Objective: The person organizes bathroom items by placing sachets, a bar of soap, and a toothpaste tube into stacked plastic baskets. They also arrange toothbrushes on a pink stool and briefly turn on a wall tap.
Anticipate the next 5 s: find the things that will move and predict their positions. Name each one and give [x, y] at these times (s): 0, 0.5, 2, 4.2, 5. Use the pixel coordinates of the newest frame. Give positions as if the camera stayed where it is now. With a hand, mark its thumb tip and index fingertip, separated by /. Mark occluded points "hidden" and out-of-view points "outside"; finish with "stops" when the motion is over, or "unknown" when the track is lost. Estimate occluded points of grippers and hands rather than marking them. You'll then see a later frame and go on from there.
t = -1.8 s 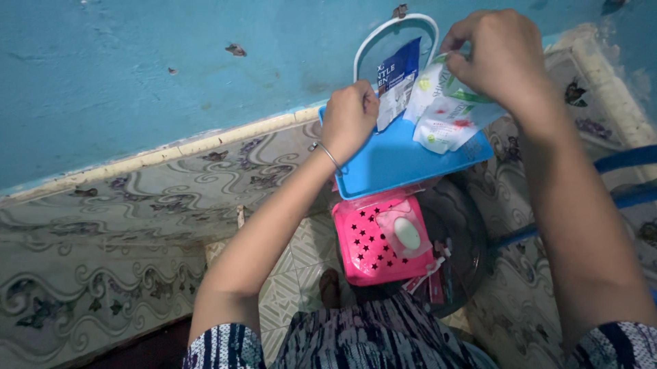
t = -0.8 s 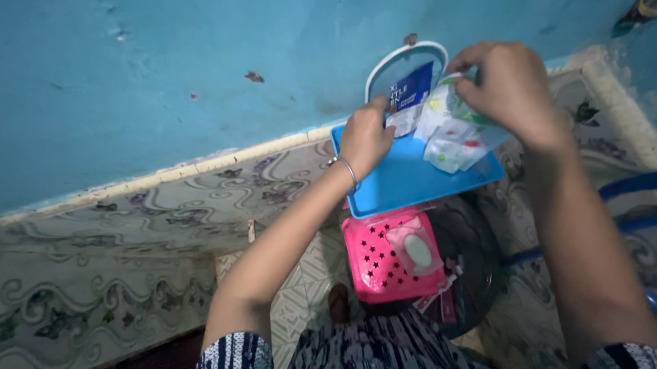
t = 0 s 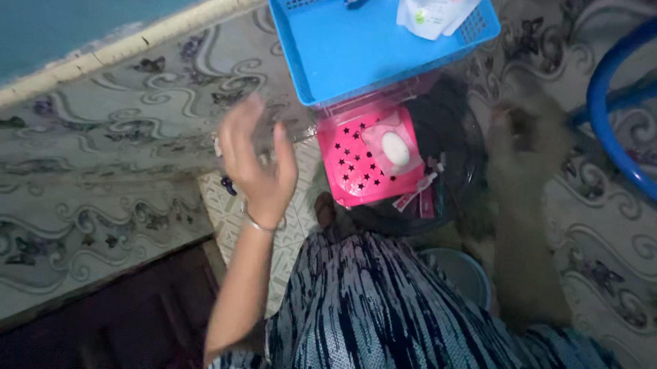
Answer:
dark blue refill sachet: [355, 3] [355, 3] [355, 3] outside outside
white and green sachet with red flower: [439, 14] [439, 14] [439, 14] outside outside
blue plastic hanging basket: [378, 43] [378, 43] [378, 43] [378, 43] [343, 37]
left hand: [276, 126]/[258, 107] [348, 197]/[348, 187] [318, 115]/[317, 107] outside [277, 63]/[242, 33]
right hand: [501, 113]/[507, 107] [401, 154]/[411, 133] [396, 85]/[395, 77] outside [458, 19]/outside

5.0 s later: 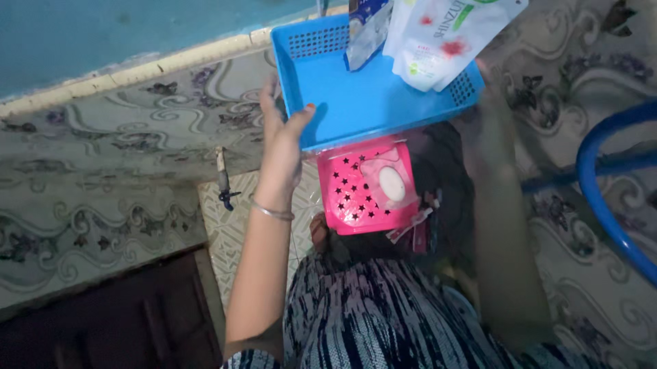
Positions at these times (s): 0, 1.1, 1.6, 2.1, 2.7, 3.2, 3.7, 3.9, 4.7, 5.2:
blue plastic hanging basket: [372, 90] [384, 76] [384, 71] stops
white oval soap bar: [391, 183] [391, 183] [391, 183] [391, 183] [391, 183] [383, 182] [397, 201] [397, 197] [334, 105] [328, 98]
white mesh pouch with red drawstring: [384, 175] [384, 175] [384, 175] [384, 175] [384, 175] [384, 175] [376, 178] [377, 181] [285, 210] [204, 152]
left hand: [310, 110]/[277, 77] [313, 94]/[295, 72] [316, 78]/[284, 41] [350, 94]/[331, 78] [352, 237]/[350, 226] [367, 216]/[363, 207] [373, 192]/[367, 199] [375, 191]/[368, 194] [288, 229]/[281, 235] [193, 179]/[189, 164]
right hand: [484, 90]/[474, 60] [495, 76]/[527, 28] [504, 55]/[538, 23] [517, 124]/[533, 112] [398, 213]/[409, 194] [379, 198]/[387, 172] [380, 219]/[390, 192] [372, 229]/[377, 182] [330, 127]/[302, 90] [312, 105]/[297, 63]

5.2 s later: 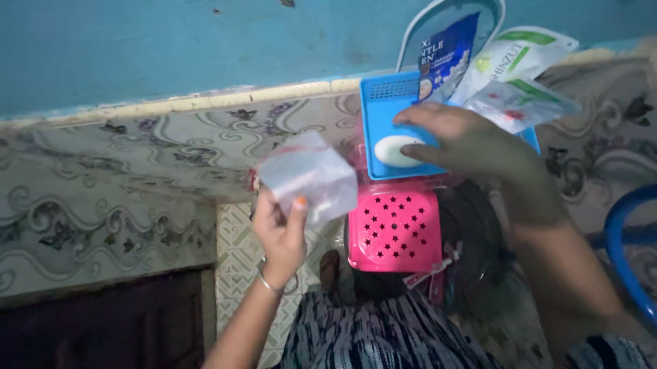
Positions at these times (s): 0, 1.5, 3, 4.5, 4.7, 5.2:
white and green sachet with red flower: [520, 105] [520, 103] [481, 142] hidden hidden hidden
white and green Shinzui sachet: [510, 59] [498, 72] hidden hidden hidden hidden
white mesh pouch with red drawstring: [309, 179] [362, 100] [383, 139] hidden hidden hidden
dark blue tap handle: [268, 227] [268, 227] [268, 227] [262, 228] [262, 237] [268, 243]
left hand: [300, 200]/[296, 188] [435, 109]/[437, 96] [280, 271]/[278, 265] [268, 231]/[274, 232] [279, 238]/[281, 241] [278, 241]/[279, 246]
right hand: [407, 154]/[398, 121] [525, 22]/[535, 12] [470, 262]/[470, 248] [256, 234]/[265, 222] [255, 240]/[264, 233] [289, 238]/[296, 234]

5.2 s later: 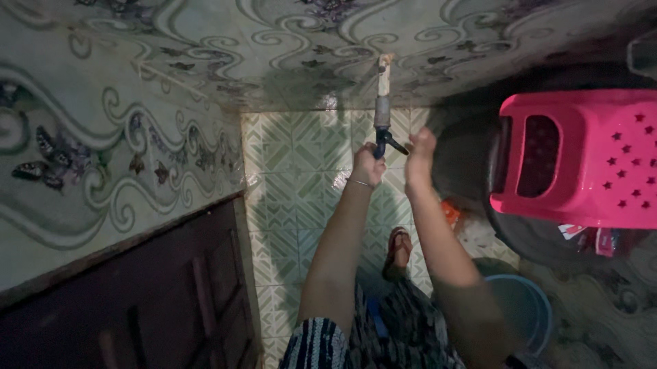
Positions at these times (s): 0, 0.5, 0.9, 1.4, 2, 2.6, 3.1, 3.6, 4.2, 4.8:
dark blue tap handle: [394, 144] [394, 144] [394, 144] [394, 144] [394, 144] [394, 144] [395, 144] [367, 124] [397, 108] [397, 108]
left hand: [373, 136]/[377, 143] [388, 154]/[382, 134] [387, 167]/[380, 133] [369, 129]/[377, 134] [369, 136]/[377, 134] [363, 134]/[370, 142] [373, 138]/[376, 140] [355, 161]/[353, 162] [418, 187]/[418, 192] [633, 254]/[639, 233]
right hand: [420, 135]/[421, 129] [377, 142]/[366, 138] [388, 134]/[377, 124] [374, 144]/[370, 138] [372, 134]/[369, 136] [369, 146]/[367, 146] [394, 157]/[396, 138] [396, 133]/[378, 121] [472, 244]/[479, 230] [615, 247]/[625, 240]

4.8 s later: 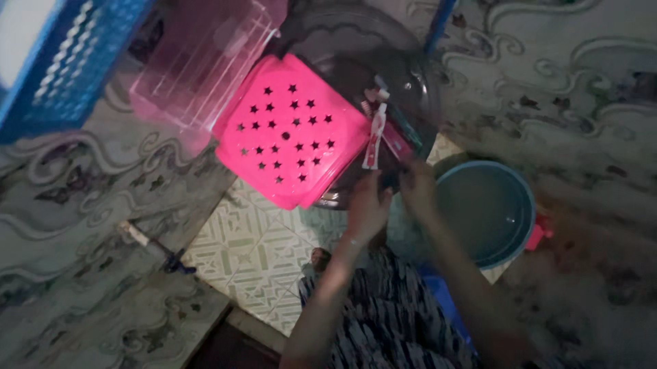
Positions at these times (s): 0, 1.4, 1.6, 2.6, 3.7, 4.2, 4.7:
red and white Pepsodent toothpaste tube: [375, 138] [385, 152] [385, 162] [307, 246] [302, 171] [268, 169] [273, 164]
dark pink toothpaste tube: [395, 140] [420, 151] [411, 170] [311, 274] [274, 145] [309, 125] [296, 106]
left hand: [388, 190]/[377, 170] [396, 196]/[391, 164] [393, 198]/[390, 181] [223, 319]/[219, 297] [207, 193]/[203, 190] [207, 193]/[213, 184] [241, 189]/[263, 193]
right hand: [401, 174]/[402, 160] [404, 163]/[409, 150] [404, 174]/[400, 165] [295, 282]/[290, 265] [282, 167]/[274, 168] [308, 148]/[301, 142] [283, 117]/[285, 121]

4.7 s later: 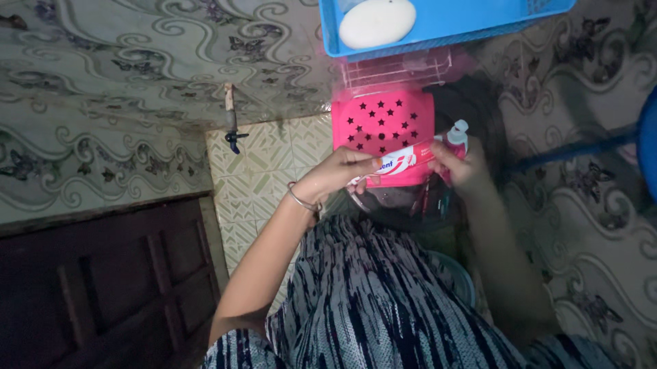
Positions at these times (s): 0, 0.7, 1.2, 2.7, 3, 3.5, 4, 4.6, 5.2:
red and white Pepsodent toothpaste tube: [395, 163] [395, 149] [417, 67] [409, 105] stops
dark pink toothpaste tube: [453, 151] [453, 139] [448, 147] [400, 152] [396, 109] [400, 93] [402, 98] [391, 92] [380, 87]
left hand: [377, 163]/[380, 176] [381, 150]/[383, 155] [401, 61]/[396, 45] [392, 148]/[395, 138] [364, 111]/[363, 106] [375, 99]/[373, 96] [379, 115]/[386, 110] [412, 121]/[422, 113] [428, 253]/[434, 249]
right hand: [436, 147]/[431, 148] [435, 133]/[435, 138] [452, 132]/[444, 130] [402, 171]/[401, 147] [445, 115]/[449, 101] [442, 91]/[447, 79] [452, 95]/[463, 96] [516, 218]/[513, 218] [465, 222]/[473, 218]

